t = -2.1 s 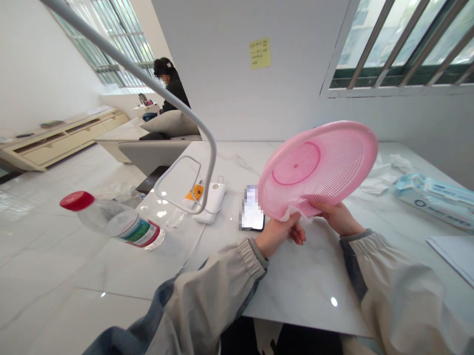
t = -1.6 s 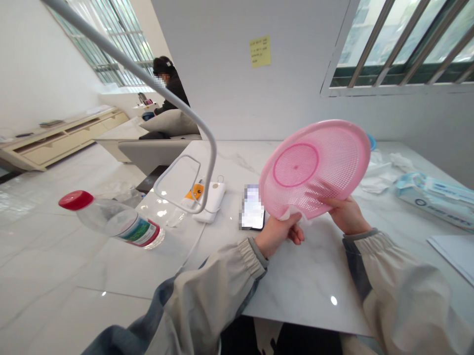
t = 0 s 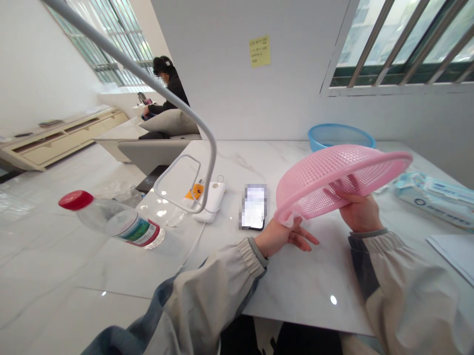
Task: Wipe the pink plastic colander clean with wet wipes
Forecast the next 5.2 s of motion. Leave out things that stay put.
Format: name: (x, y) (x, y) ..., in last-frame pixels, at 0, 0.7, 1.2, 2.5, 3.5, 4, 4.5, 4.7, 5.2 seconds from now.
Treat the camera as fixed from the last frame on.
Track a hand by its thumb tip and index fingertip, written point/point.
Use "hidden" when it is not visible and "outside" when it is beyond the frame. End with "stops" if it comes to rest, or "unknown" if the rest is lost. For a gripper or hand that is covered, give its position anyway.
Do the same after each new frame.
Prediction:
pink plastic colander: (339, 181) (338, 180) (336, 180) (321, 168) (345, 176) (347, 190) (340, 196) (333, 193) (323, 188)
white wet wipe: (289, 218) (290, 219) (289, 218) (288, 214) (286, 215) (281, 213) (279, 210) stops
left hand: (306, 215)/(308, 216) (308, 218)/(310, 217) (307, 215)/(308, 219) (302, 208)/(301, 220) (303, 209)/(302, 214) (298, 215)/(301, 214) (294, 217)/(298, 215) (296, 216)/(296, 211) (295, 214)/(294, 207)
right hand: (336, 190)/(346, 173) (338, 192)/(346, 172) (340, 188)/(342, 173) (326, 192)/(320, 180) (339, 184)/(346, 182) unknown

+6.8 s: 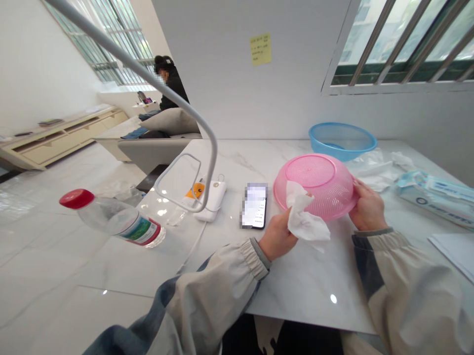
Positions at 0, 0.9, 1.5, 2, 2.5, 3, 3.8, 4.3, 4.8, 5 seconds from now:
pink plastic colander: (315, 186) (317, 178) (315, 174) (317, 173) (319, 172) (321, 168) (315, 168) stops
white wet wipe: (304, 214) (294, 200) (279, 189) (284, 193) (286, 194) (296, 201) (297, 208) (293, 210) (295, 209) (299, 216)
left hand: (304, 225)/(309, 202) (301, 213)/(299, 188) (284, 199)/(283, 190) (291, 198)/(274, 184) (304, 208)/(283, 179) (303, 205)/(301, 193) (304, 212)/(306, 213) (309, 213)/(309, 212) (308, 209)/(310, 214) (313, 222)/(310, 211)
right hand: (349, 182)/(350, 176) (348, 178)/(348, 169) (325, 200)/(320, 191) (320, 215)/(309, 197) (317, 221)/(308, 200) (316, 214)/(308, 197) (316, 219)/(311, 213) (314, 223)/(304, 213) (313, 223)/(304, 214) (313, 220)/(303, 207)

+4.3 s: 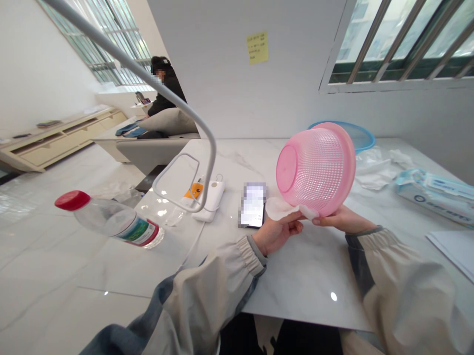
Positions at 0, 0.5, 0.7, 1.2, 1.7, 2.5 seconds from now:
pink plastic colander: (316, 170) (315, 170) (315, 168) (299, 161) (284, 161) (288, 178)
white wet wipe: (290, 209) (292, 208) (296, 215) (301, 198) (296, 188) (276, 181)
left hand: (306, 212)/(307, 211) (305, 208)/(307, 213) (310, 221)/(308, 210) (303, 216)/(311, 205) (300, 215)/(309, 191) (296, 210)/(286, 183)
right hand: (311, 222)/(302, 212) (311, 222)/(301, 214) (311, 219)/(301, 206) (310, 210)/(306, 206) (307, 209)/(303, 207) (308, 228)/(302, 222)

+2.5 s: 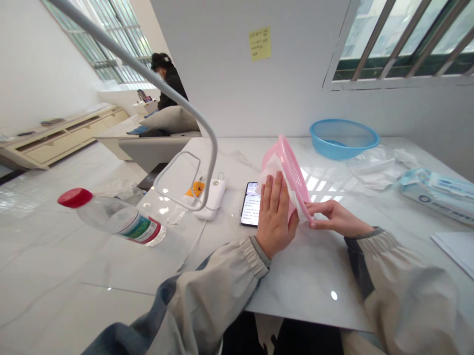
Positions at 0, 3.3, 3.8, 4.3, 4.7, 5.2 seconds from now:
pink plastic colander: (289, 177) (326, 178) (315, 167) (318, 181) (319, 178) (331, 173)
white wet wipe: (277, 180) hidden (302, 207) (298, 208) (300, 201) (306, 202)
right hand: (308, 228)/(302, 222) (366, 174)/(362, 171) (312, 201)/(311, 197) (305, 218)/(299, 202) (307, 204)/(306, 190) (306, 202)/(307, 193)

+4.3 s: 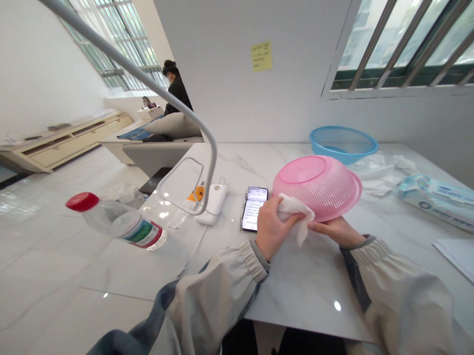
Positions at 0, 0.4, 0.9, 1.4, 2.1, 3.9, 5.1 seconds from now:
pink plastic colander: (317, 187) (318, 184) (329, 179) (344, 178) (310, 187) (321, 188) (318, 191)
white wet wipe: (298, 213) (300, 207) (305, 207) (302, 204) (296, 220) (291, 212) (282, 216)
left hand: (305, 215)/(287, 206) (294, 209)/(287, 208) (309, 219)/(299, 220) (292, 208)/(285, 205) (274, 198)/(273, 199) (299, 212)/(273, 182) (280, 200)/(272, 182)
right hand: (305, 224)/(299, 207) (307, 209)/(306, 196) (305, 207)/(307, 199) (312, 202)/(314, 192) (318, 208)/(312, 194) (315, 240)/(301, 214) (373, 178)/(343, 180)

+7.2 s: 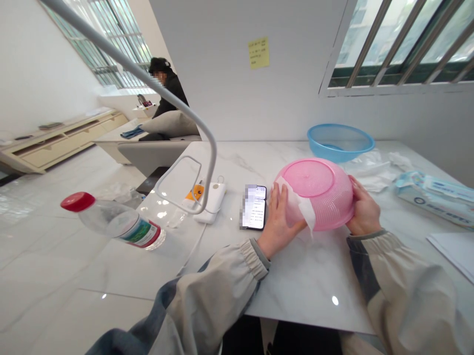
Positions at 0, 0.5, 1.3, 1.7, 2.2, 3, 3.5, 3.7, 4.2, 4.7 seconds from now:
white wet wipe: (299, 206) (299, 213) (299, 219) (302, 221) (299, 218) (300, 214) (301, 216) (303, 214) (306, 199) (304, 200)
left hand: (309, 222)/(287, 185) (317, 228)/(283, 179) (319, 231)/(278, 178) (318, 237)/(280, 179) (316, 237)/(281, 179) (316, 236)/(285, 180) (316, 238)/(282, 179) (310, 222)/(276, 178) (288, 200)/(288, 193) (289, 204)/(292, 203)

